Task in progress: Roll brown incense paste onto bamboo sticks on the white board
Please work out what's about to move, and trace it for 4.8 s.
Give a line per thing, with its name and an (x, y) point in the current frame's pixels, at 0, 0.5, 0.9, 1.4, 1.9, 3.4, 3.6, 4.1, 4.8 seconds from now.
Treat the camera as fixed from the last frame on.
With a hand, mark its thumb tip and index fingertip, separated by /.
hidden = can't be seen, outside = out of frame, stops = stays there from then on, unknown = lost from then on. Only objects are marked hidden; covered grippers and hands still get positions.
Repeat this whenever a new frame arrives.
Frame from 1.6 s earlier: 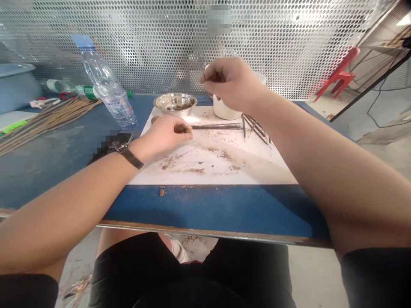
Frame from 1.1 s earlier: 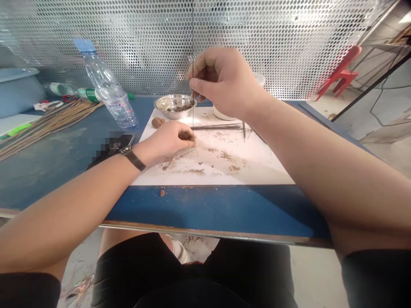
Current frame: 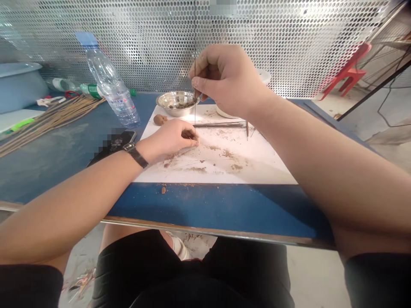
thin bamboo stick: (195, 72) (194, 77) (193, 88) (193, 99) (195, 142) (210, 145) (210, 145) (204, 153) (210, 143)
small piece of brown incense paste: (189, 134) (189, 134) (192, 124) (192, 116) (183, 138) (204, 143) (205, 145) (210, 153) (209, 143)
left hand: (198, 144)/(197, 144) (198, 144)/(197, 144) (200, 129)/(197, 129) (198, 127)/(195, 129) (179, 141)/(176, 141) (203, 147)/(207, 144) (206, 151)/(209, 146) (181, 139)/(189, 141) (190, 138)/(186, 142)
right hand: (180, 92)/(198, 85) (179, 111)/(194, 103) (183, 108)/(193, 104) (200, 116)/(209, 99) (212, 160)/(214, 147) (216, 144)/(211, 149) (215, 148)/(208, 144) (188, 179)/(198, 154) (187, 160)/(198, 139)

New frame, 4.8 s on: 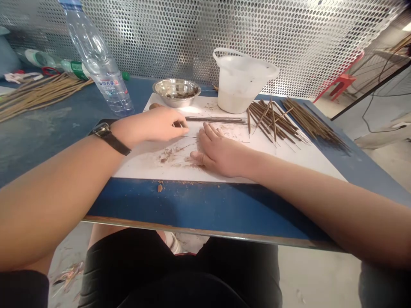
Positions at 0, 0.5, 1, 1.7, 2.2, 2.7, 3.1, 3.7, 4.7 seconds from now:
thin bamboo stick: (211, 139) (212, 138) (214, 139) (220, 154) (217, 155) (218, 154) (218, 153) (215, 153) (208, 154)
small piece of brown incense paste: (209, 139) (212, 138) (215, 139) (221, 154) (221, 155) (221, 155) (219, 154) (215, 154) (212, 154)
right hand: (185, 157)/(197, 134) (186, 146)/(199, 131) (187, 151)/(204, 131) (185, 189)/(206, 150) (183, 195)/(203, 152) (179, 188)/(204, 152) (176, 187)/(202, 150) (175, 180)/(200, 148) (177, 176)/(199, 142)

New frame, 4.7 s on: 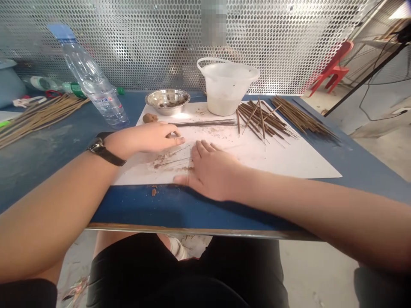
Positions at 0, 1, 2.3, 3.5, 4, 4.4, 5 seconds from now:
thin bamboo stick: (200, 157) (202, 147) (195, 153) (200, 149) (201, 154) (203, 147) (201, 143)
small piece of brown incense paste: (204, 157) (202, 148) (199, 153) (202, 149) (202, 154) (196, 148) (188, 144)
left hand: (186, 141)/(179, 140) (181, 152)/(178, 153) (186, 138)/(176, 143) (186, 141)/(177, 143) (190, 149)/(183, 145) (200, 156)/(195, 143) (201, 147)/(184, 153)
right hand: (171, 179)/(191, 146) (208, 147)/(209, 152) (162, 189)/(182, 151) (171, 165)/(189, 142) (206, 159)/(212, 148) (223, 149)/(222, 151) (218, 143)/(216, 146)

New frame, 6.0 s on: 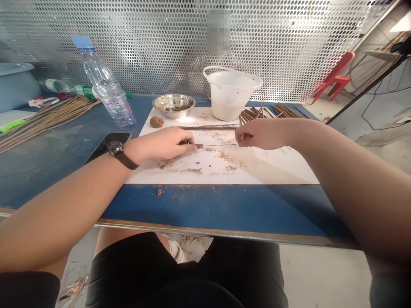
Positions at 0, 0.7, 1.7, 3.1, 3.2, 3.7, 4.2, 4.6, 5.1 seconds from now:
thin bamboo stick: (207, 146) (208, 148) (206, 149) (204, 150) (204, 152) (207, 149) (207, 147) (213, 158) (213, 158)
small piece of brown incense paste: (192, 147) (199, 151) (198, 150) (190, 151) (191, 153) (192, 150) (193, 148) (198, 158) (200, 160)
left hand: (196, 150)/(188, 152) (189, 157)/(189, 147) (185, 153)/(185, 149) (175, 155)/(171, 160) (175, 155)/(169, 160) (176, 147)/(172, 149) (177, 145)/(170, 149) (179, 141)/(173, 147) (179, 143)/(174, 147)
right hand: (243, 144)/(240, 146) (241, 144)/(245, 147) (235, 145)/(239, 148) (180, 165)/(181, 150) (176, 175)/(181, 149) (167, 175)/(181, 146) (167, 168)/(181, 143) (162, 193)/(183, 159) (160, 200)/(182, 164)

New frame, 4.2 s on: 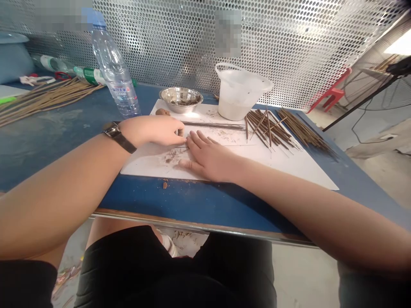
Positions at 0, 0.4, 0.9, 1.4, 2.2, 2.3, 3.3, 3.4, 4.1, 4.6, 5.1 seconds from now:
thin bamboo stick: (213, 145) (220, 155) (220, 156) (221, 158) (219, 152) (219, 148) (220, 146) (221, 148) (224, 151) stops
small piece of brown incense paste: (199, 144) (205, 155) (206, 156) (206, 158) (202, 152) (203, 148) (205, 147) (205, 149) (209, 152) (210, 150) (210, 149)
right hand: (173, 162)/(186, 139) (168, 187)/(187, 155) (165, 193)/(187, 159) (169, 193)/(187, 158) (169, 178)/(189, 146) (171, 170)/(187, 140) (177, 160)/(191, 137) (176, 165)/(192, 140) (176, 173)/(193, 146) (180, 167)/(197, 142) (180, 166)/(196, 141)

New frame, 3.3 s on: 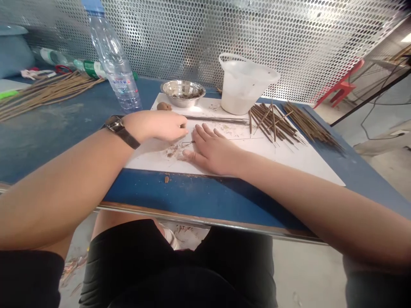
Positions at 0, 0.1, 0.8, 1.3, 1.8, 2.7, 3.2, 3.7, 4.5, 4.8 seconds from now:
thin bamboo stick: (222, 140) (223, 143) (227, 146) (229, 144) (227, 143) (220, 138) (212, 142) (210, 140) (209, 139) (211, 149)
small piece of brown incense paste: (207, 141) (207, 144) (211, 147) (212, 145) (212, 143) (205, 136) (194, 139) (193, 138) (194, 136) (193, 145)
left hand: (185, 132)/(179, 136) (185, 133)/(178, 136) (187, 137)/(179, 136) (187, 137)/(178, 137) (188, 139)/(178, 137) (195, 132)/(189, 132) (218, 157)/(205, 129) (215, 153)/(202, 128) (215, 155)/(205, 124) (208, 184)/(202, 144)
right hand: (179, 154)/(193, 131) (178, 160)/(194, 134) (178, 168)/(195, 141) (182, 161)/(199, 136) (182, 160)/(199, 136) (228, 139)/(220, 142) (219, 120)/(228, 133) (221, 112)/(231, 127) (225, 105)/(236, 119) (225, 107)/(236, 120)

